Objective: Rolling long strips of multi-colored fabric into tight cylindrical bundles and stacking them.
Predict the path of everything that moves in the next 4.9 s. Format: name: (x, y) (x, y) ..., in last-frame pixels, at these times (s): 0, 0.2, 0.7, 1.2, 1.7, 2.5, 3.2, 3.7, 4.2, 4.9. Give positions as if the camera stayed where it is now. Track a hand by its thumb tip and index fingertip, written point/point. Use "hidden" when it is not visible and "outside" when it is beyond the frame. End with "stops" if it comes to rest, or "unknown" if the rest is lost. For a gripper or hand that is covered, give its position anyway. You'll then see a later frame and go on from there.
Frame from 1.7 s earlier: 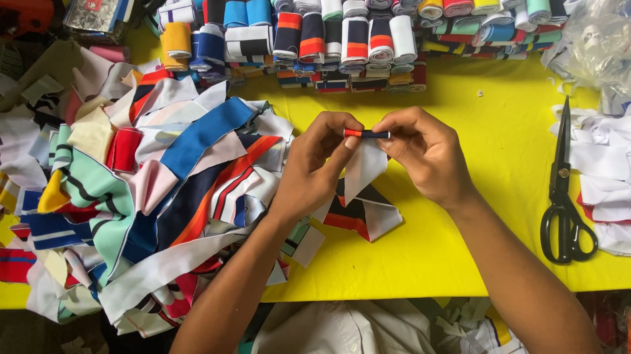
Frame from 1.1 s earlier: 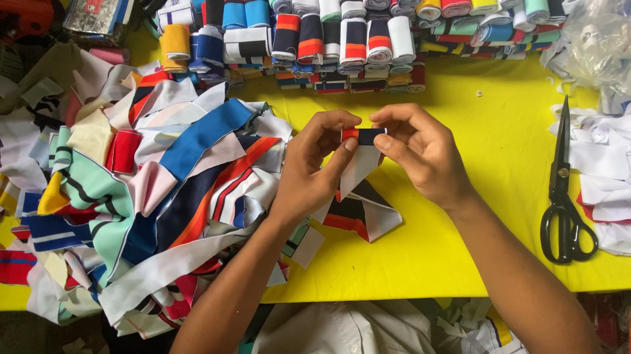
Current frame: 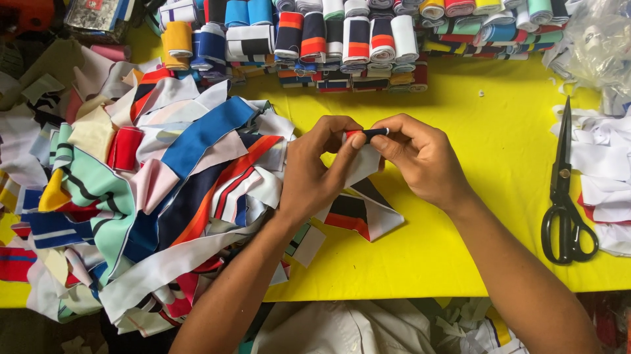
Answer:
navy, orange and white fabric strip roll: (367, 134) (367, 133) (372, 136) (369, 139) (368, 134) (404, 108) (372, 131) (371, 139) (371, 133) (372, 132)
left hand: (356, 136)/(361, 123) (358, 140)/(361, 125) (351, 139)/(362, 127) (355, 141)/(364, 125) (357, 140)/(363, 127) (394, 188)/(379, 173) (354, 138)/(359, 122) (338, 136)/(361, 124) (358, 139)/(357, 115) (359, 141)/(360, 116)
right hand: (380, 140)/(371, 134) (381, 138)/(375, 132) (388, 139)/(385, 127) (398, 143)/(383, 134) (378, 144)/(378, 117) (416, 116)/(418, 109) (385, 137)/(381, 125) (395, 144)/(386, 140) (381, 137)/(377, 128) (382, 139)/(380, 127)

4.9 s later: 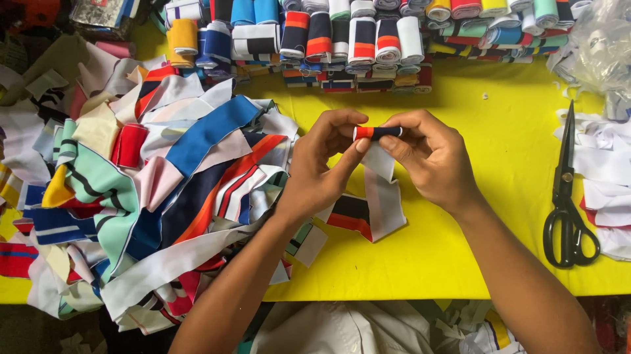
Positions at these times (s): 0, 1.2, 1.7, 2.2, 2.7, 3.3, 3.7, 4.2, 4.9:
left hand: (364, 142)/(365, 116) (363, 144)/(370, 126) (366, 146)/(373, 124) (359, 153)/(368, 136) (364, 146)/(367, 122) (368, 145)/(373, 124) (361, 144)/(373, 123) (360, 143)/(367, 119) (363, 144)/(369, 130)

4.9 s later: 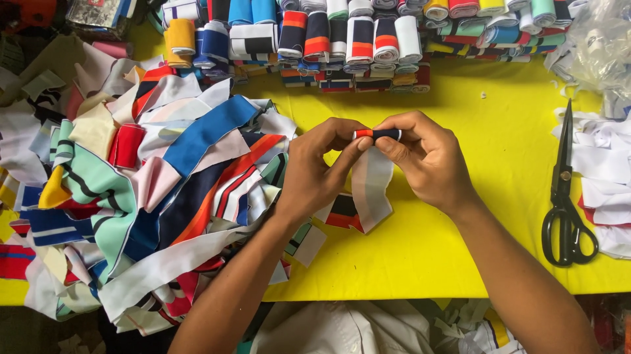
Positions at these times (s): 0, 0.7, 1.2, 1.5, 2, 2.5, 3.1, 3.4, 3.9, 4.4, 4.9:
left hand: (362, 142)/(367, 128) (338, 145)/(362, 122) (361, 137)/(362, 113) (363, 137)/(368, 119) (364, 142)/(369, 128) (369, 144)/(374, 123) (365, 145)/(371, 126) (363, 141)/(366, 116) (364, 139)/(369, 126) (364, 142)/(367, 119) (360, 142)/(364, 116)
right hand: (382, 139)/(378, 128) (391, 145)/(383, 134) (389, 136)/(381, 118) (387, 137)/(379, 127) (389, 137)/(383, 139) (385, 137)/(381, 127) (394, 149)/(382, 136) (386, 139)/(378, 133) (383, 141)/(379, 131) (386, 138)/(384, 123) (393, 143)/(379, 130)

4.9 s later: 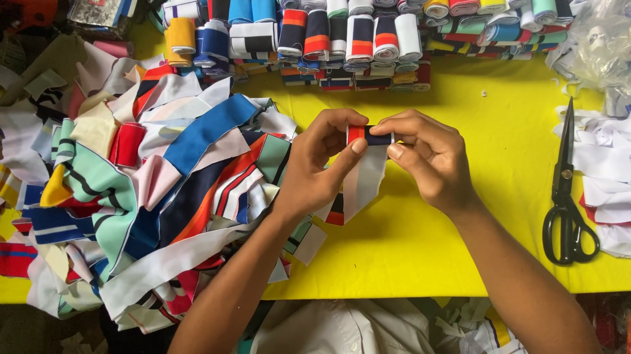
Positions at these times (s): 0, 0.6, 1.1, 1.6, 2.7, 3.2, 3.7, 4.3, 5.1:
left hand: (359, 142)/(363, 116) (362, 144)/(367, 126) (363, 143)/(368, 123) (361, 144)/(368, 121) (372, 150)/(359, 106) (364, 142)/(372, 138) (361, 139)/(366, 120) (360, 138)/(365, 111) (364, 142)/(366, 123)
right hand: (392, 143)/(379, 130) (384, 142)/(377, 130) (388, 136)/(382, 120) (393, 141)/(385, 126) (375, 148)/(367, 138) (387, 137)/(380, 131) (389, 136)/(382, 126) (395, 146)/(383, 128) (386, 138)/(378, 129)

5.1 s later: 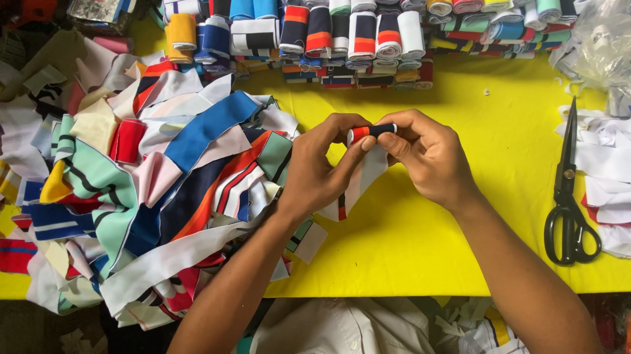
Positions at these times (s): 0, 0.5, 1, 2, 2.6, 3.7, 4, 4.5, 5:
left hand: (366, 140)/(369, 121) (364, 137)/(367, 116) (356, 135)/(369, 117) (363, 134)/(369, 115) (367, 136)/(372, 117) (363, 140)/(369, 115) (361, 134)/(366, 105) (365, 134)/(367, 110) (363, 136)/(368, 117)
right hand: (388, 137)/(380, 127) (385, 135)/(382, 114) (397, 144)/(390, 125) (381, 136)/(377, 110) (390, 134)/(389, 123) (391, 142)/(388, 122) (386, 138)/(383, 123) stops

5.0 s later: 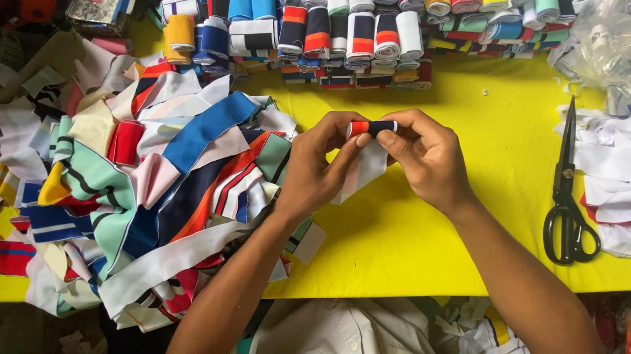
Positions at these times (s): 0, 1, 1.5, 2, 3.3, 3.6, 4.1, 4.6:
right hand: (387, 134)/(380, 128) (381, 145)/(377, 125) (381, 139)/(379, 121) (386, 137)/(382, 128) (380, 141)/(376, 120) (382, 144)/(377, 126) (380, 135)/(367, 128) (382, 140)/(374, 135)

